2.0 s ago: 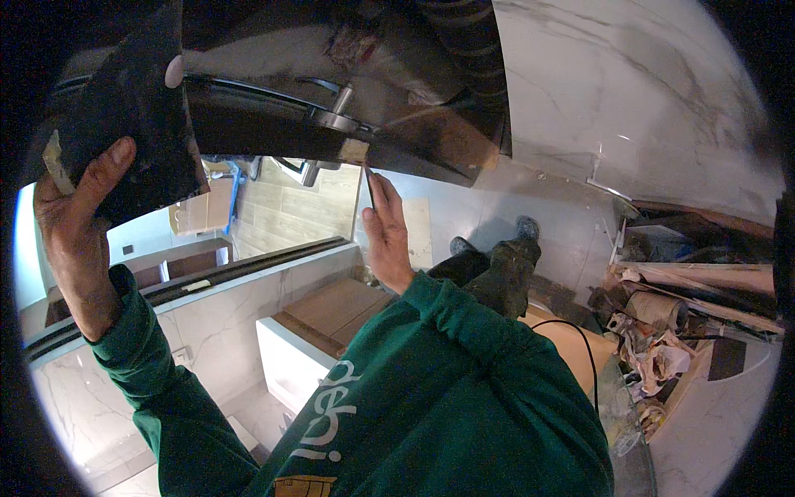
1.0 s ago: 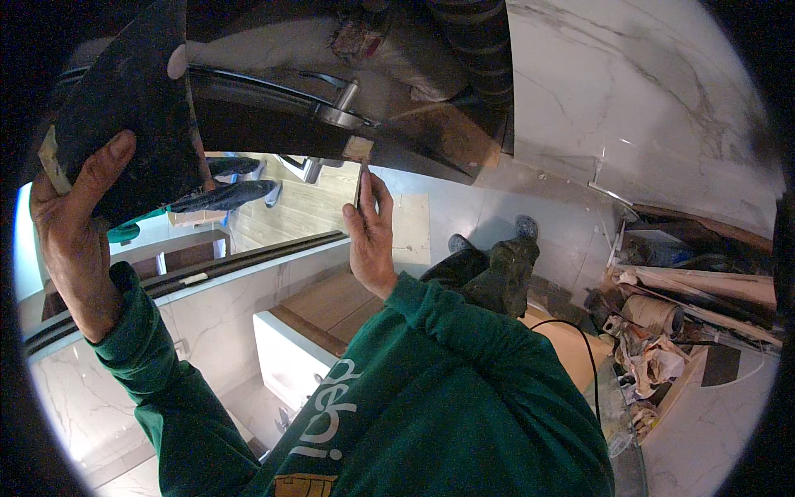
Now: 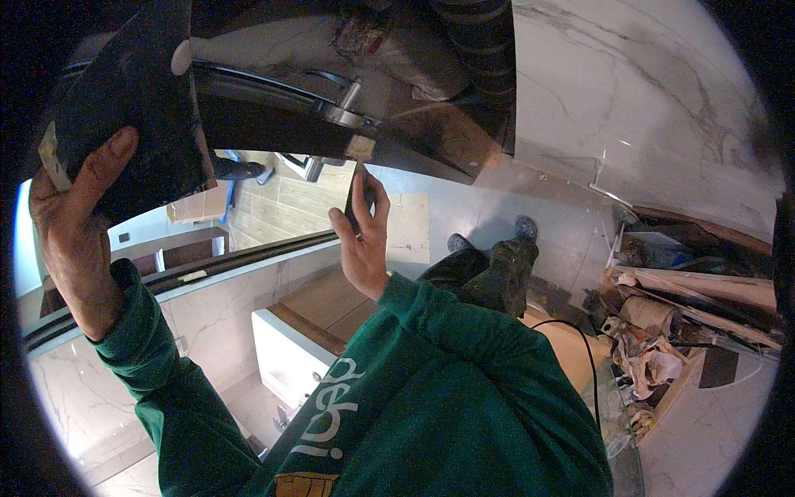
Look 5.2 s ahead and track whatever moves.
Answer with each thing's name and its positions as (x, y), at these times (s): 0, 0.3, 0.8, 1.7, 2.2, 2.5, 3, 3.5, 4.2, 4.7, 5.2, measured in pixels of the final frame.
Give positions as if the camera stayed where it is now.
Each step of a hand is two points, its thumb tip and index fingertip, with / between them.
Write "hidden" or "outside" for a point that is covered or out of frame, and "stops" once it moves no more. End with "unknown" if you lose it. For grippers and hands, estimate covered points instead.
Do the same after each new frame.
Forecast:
dark blue steel putty scraper with filler blob: (134, 114) (134, 113) (134, 110) (134, 110) (133, 111) (134, 114) (126, 140) (173, 359) (312, 367) (309, 359) (295, 357)
gray steel putty scraper: (354, 195) (373, 190) (353, 185) (357, 190) (375, 184) (353, 182) (403, 203) (395, 275) (352, 358) (355, 365) (377, 346)
left hand: (109, 169)/(117, 135) (111, 168)/(116, 134) (110, 157)/(116, 128) (110, 174)/(119, 136) (110, 170)/(119, 127) (113, 170)/(120, 124) (111, 172)/(112, 146) (167, 380)/(154, 338) (307, 378)/(311, 366) (310, 364)/(309, 353) (300, 364)/(295, 350)
right hand: (338, 213)/(358, 174) (362, 209)/(372, 179) (347, 208)/(355, 174) (330, 211)/(353, 170) (368, 203)/(376, 174) (343, 204)/(350, 172) (401, 226)/(401, 196) (416, 264)/(396, 243) (349, 353)/(338, 330) (355, 366)/(339, 342) (378, 331)/(368, 317)

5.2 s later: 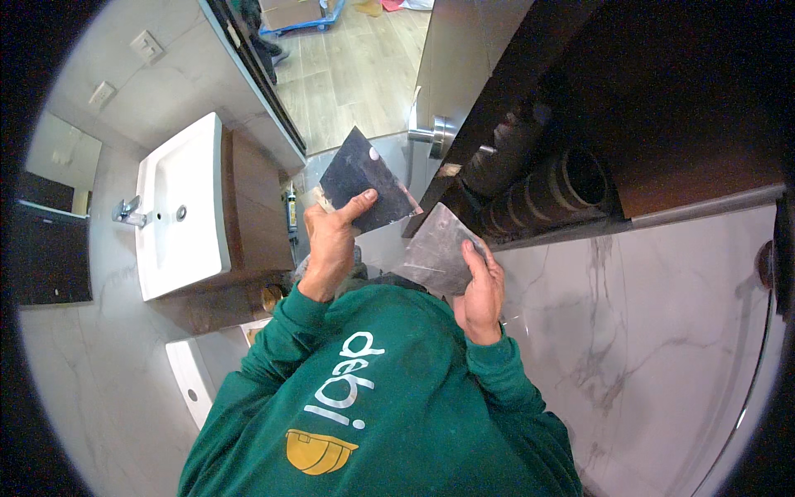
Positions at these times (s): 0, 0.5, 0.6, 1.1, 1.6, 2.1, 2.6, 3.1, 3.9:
dark blue steel putty scraper with filler blob: (366, 184) (382, 190) (366, 190) (293, 219) (268, 254) (261, 269) stops
gray steel putty scraper: (437, 250) (424, 240) (423, 237) (469, 214) (466, 206) (465, 202) stops
left hand: (372, 194)/(366, 179) (394, 211)/(387, 201) (373, 206)/(366, 198) (295, 226)/(286, 222) (269, 255)/(261, 253) (263, 271)/(256, 269) stops
right hand: (468, 246)/(456, 232) (447, 228)/(437, 222) (452, 229)/(438, 220) (486, 225)/(475, 209) (434, 221)/(446, 201) (432, 214)/(444, 195) stops

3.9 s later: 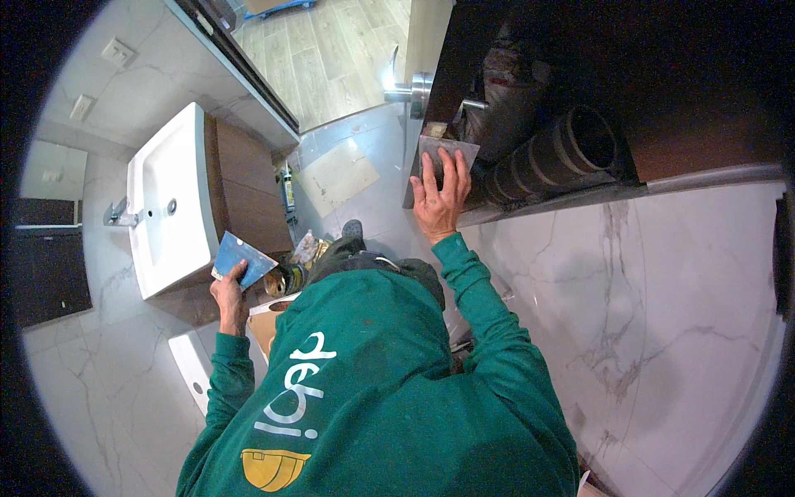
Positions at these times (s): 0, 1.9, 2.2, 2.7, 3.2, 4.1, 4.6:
dark blue steel putty scraper with filler blob: (242, 260) (245, 227) (244, 226) (251, 222) (254, 220) (260, 190) (308, 154)
gray steel putty scraper: (446, 163) (417, 147) (415, 143) (423, 137) (420, 137) (412, 182) (385, 206)
left hand: (242, 259)/(239, 260) (242, 224)/(239, 226) (241, 225)/(238, 226) (250, 222)/(245, 222) (254, 219)/(249, 223) (256, 190)/(258, 189) (303, 155)/(312, 152)
right hand: (415, 179)/(424, 157) (425, 156)/(418, 162) (421, 152)/(416, 156) (427, 136)/(421, 146) (425, 146)/(423, 148) (422, 187)/(415, 186) (382, 228)/(373, 199)

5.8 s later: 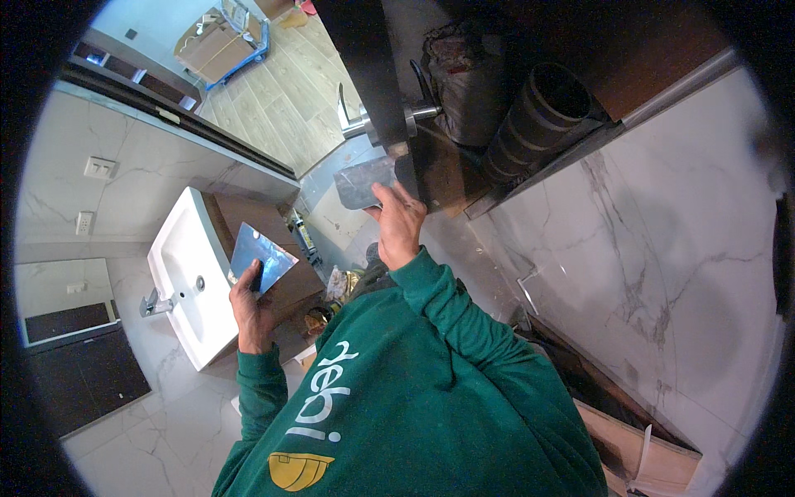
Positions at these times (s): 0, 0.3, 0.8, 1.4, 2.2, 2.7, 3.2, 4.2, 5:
dark blue steel putty scraper with filler blob: (261, 257) (259, 257) (282, 225) (277, 221) (285, 223) (253, 262) (251, 273) (239, 291) (240, 324)
gray steel putty scraper: (366, 183) (370, 212) (374, 245) (356, 255) (373, 244) (423, 226) (394, 209) (341, 224) (297, 264)
dark wooden door with lever handle: (379, 87) (379, 87) (379, 87) (379, 87) (379, 87) (379, 87) (381, 79) (318, 99) (255, 136)
left hand: (252, 262)/(258, 261) (252, 259)/(259, 257) (273, 229)/(282, 216) (278, 226)/(281, 216) (287, 236)/(284, 228) (245, 265)/(247, 263) (242, 278)/(242, 277) (229, 295)/(235, 293) (232, 328)/(239, 325)
right hand: (378, 184)/(378, 177) (385, 215)/(385, 205) (389, 241)/(387, 220) (367, 259)/(362, 241) (393, 225)/(391, 221) (435, 221)/(427, 214) (399, 195)/(421, 155) (347, 221)/(356, 171) (294, 252)/(280, 202)

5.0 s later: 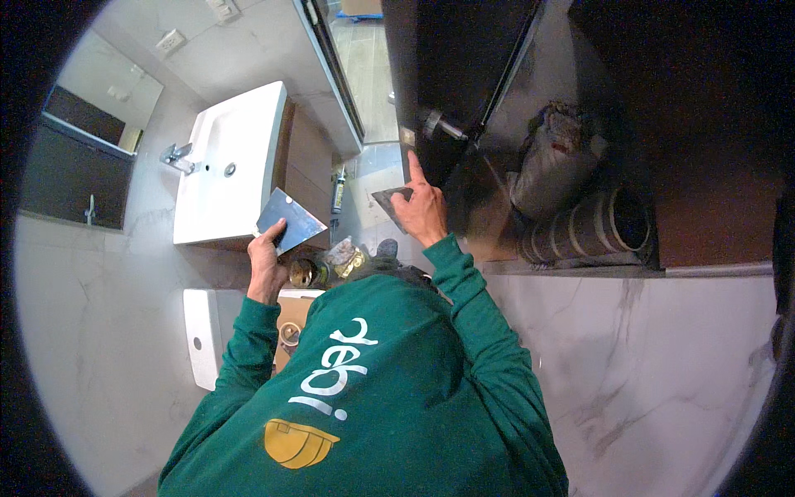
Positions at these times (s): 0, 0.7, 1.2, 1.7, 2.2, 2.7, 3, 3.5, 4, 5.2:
gray steel putty scraper: (393, 206) (400, 201) (394, 168) (391, 157) (378, 193) (365, 184) (363, 178) (387, 214) (384, 192) (390, 171)
right hand: (397, 195)/(416, 148) (410, 188)/(414, 179) (400, 168)/(406, 161) (398, 159)/(404, 151) (387, 184)/(396, 159) (375, 170)/(393, 129) (371, 169)/(393, 126) (395, 203)/(395, 193) (397, 176)/(399, 168) (407, 132)/(416, 155)

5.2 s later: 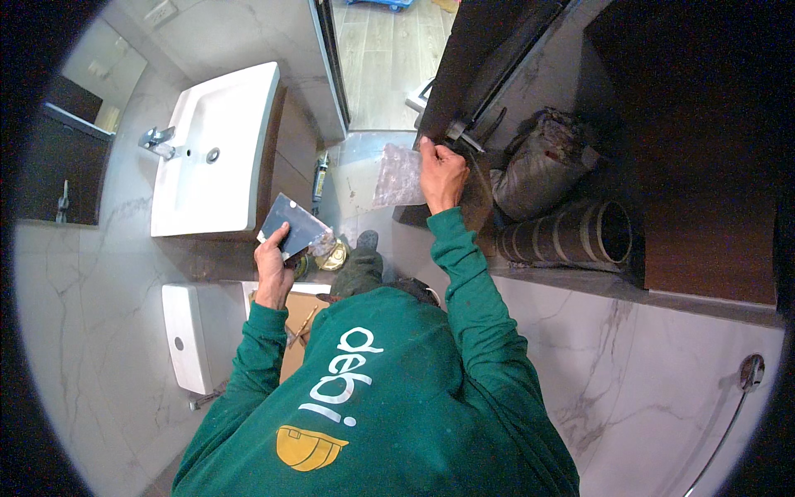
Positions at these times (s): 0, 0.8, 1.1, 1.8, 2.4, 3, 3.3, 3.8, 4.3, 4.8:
dark blue steel putty scraper with filler blob: (292, 225) (291, 232) (296, 238) (304, 235) (302, 227) (351, 157) (369, 148) (352, 147) (350, 134) (400, 166)
gray steel putty scraper: (400, 175) (397, 182) (388, 192) (397, 207) (406, 212) (471, 204) (476, 197) (411, 212) (422, 221) (476, 243)
left hand: (285, 224)/(288, 223) (284, 231)/(288, 229) (289, 238)/(293, 237) (298, 234)/(302, 234) (294, 226)/(298, 224) (346, 168)/(348, 152) (368, 160)/(368, 144) (358, 162)/(357, 143) (351, 149)/(350, 134) (399, 182)/(400, 157)
right hand: (424, 137)/(428, 160) (421, 143)/(427, 165) (412, 150)/(418, 170) (410, 167)/(415, 186) (423, 169)/(421, 190) (492, 210)/(481, 198) (492, 205)/(478, 180) (433, 205)/(417, 181) (439, 229)/(435, 211) (468, 221)/(450, 224)

